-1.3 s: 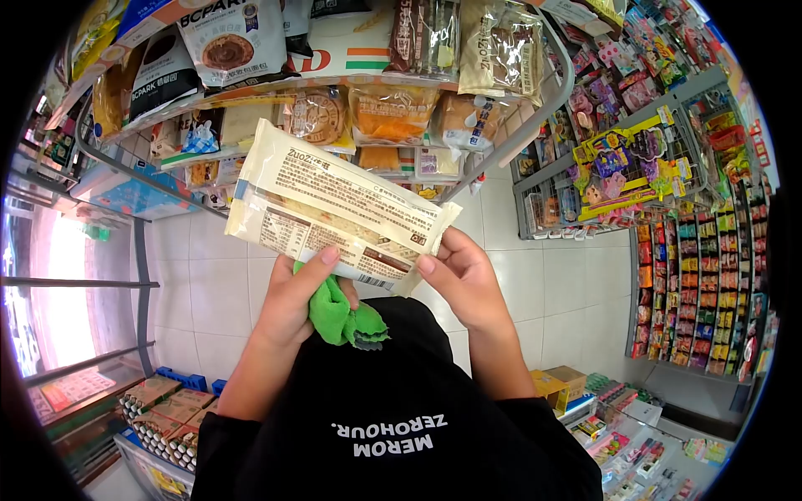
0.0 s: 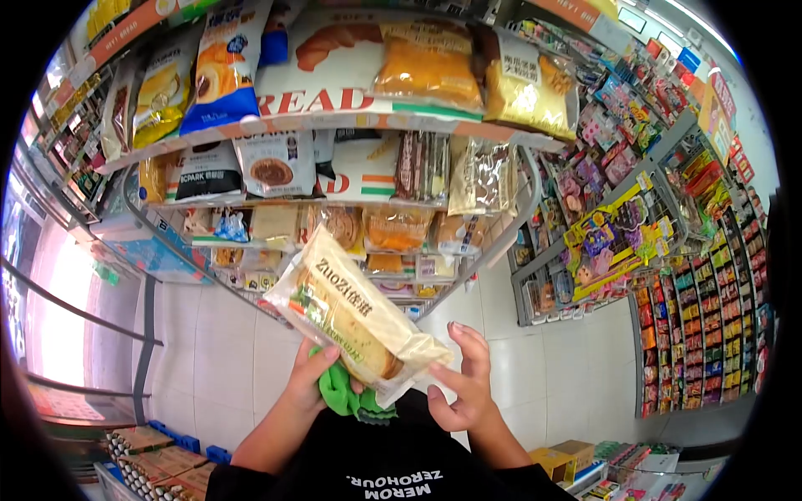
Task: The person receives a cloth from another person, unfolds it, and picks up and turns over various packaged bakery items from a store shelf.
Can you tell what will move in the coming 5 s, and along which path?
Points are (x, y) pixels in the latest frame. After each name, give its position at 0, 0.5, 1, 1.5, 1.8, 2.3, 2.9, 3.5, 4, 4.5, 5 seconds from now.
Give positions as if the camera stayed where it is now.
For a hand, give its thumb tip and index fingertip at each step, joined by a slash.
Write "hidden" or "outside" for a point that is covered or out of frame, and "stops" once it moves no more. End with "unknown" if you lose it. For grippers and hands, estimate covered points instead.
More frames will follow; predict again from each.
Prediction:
cream ZuoZi bread packet: (353, 316) (372, 346) (381, 338) (404, 195) (357, 132) (338, 64) (329, 59) (324, 59) (329, 66) (326, 60) (332, 64)
green cloth: (348, 391) (370, 418) (356, 415) (243, 395) (206, 370) (202, 328) hidden hidden hidden hidden hidden
left hand: (333, 348)/(345, 319) (365, 391)/(374, 347) (358, 395)/(371, 357) (245, 371)/(266, 326) (209, 357)/(227, 322) (205, 334)/(225, 308) (217, 304)/(229, 282) (231, 303)/(245, 285) (236, 300)/(251, 286) stops
right hand: (430, 386)/(434, 361) (428, 408)/(425, 371) (428, 394)/(423, 364) (435, 245)/(423, 206) (307, 118)/(336, 98) (255, 79)/(313, 55) (292, 74)/(317, 29) (280, 80)/(301, 54) (286, 109)/(311, 82) (255, 134)/(272, 83) (271, 145)/(288, 97)

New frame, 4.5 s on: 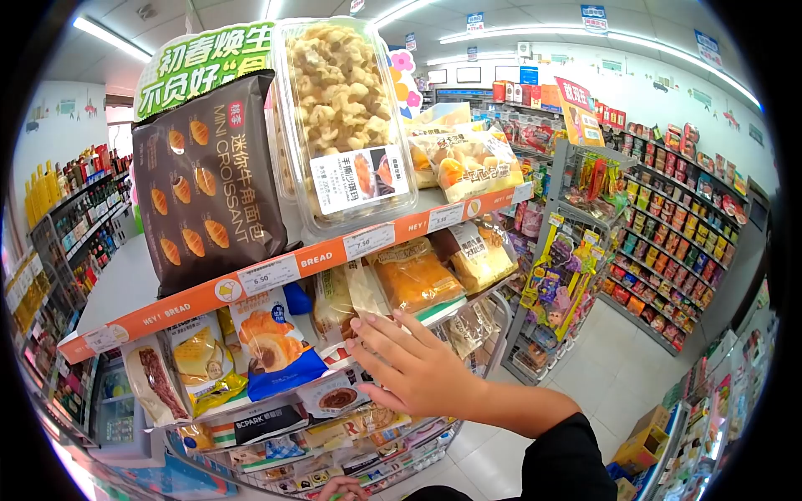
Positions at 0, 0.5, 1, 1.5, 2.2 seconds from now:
left hand: (350, 494)/(353, 481) (352, 491)/(355, 480) (364, 492)/(367, 481) (375, 493)/(377, 484) (369, 500)/(374, 490)
right hand: (367, 385)/(363, 347) (377, 386)/(373, 351) (405, 386)/(398, 359) (466, 280)/(512, 227) (472, 268)/(513, 218)

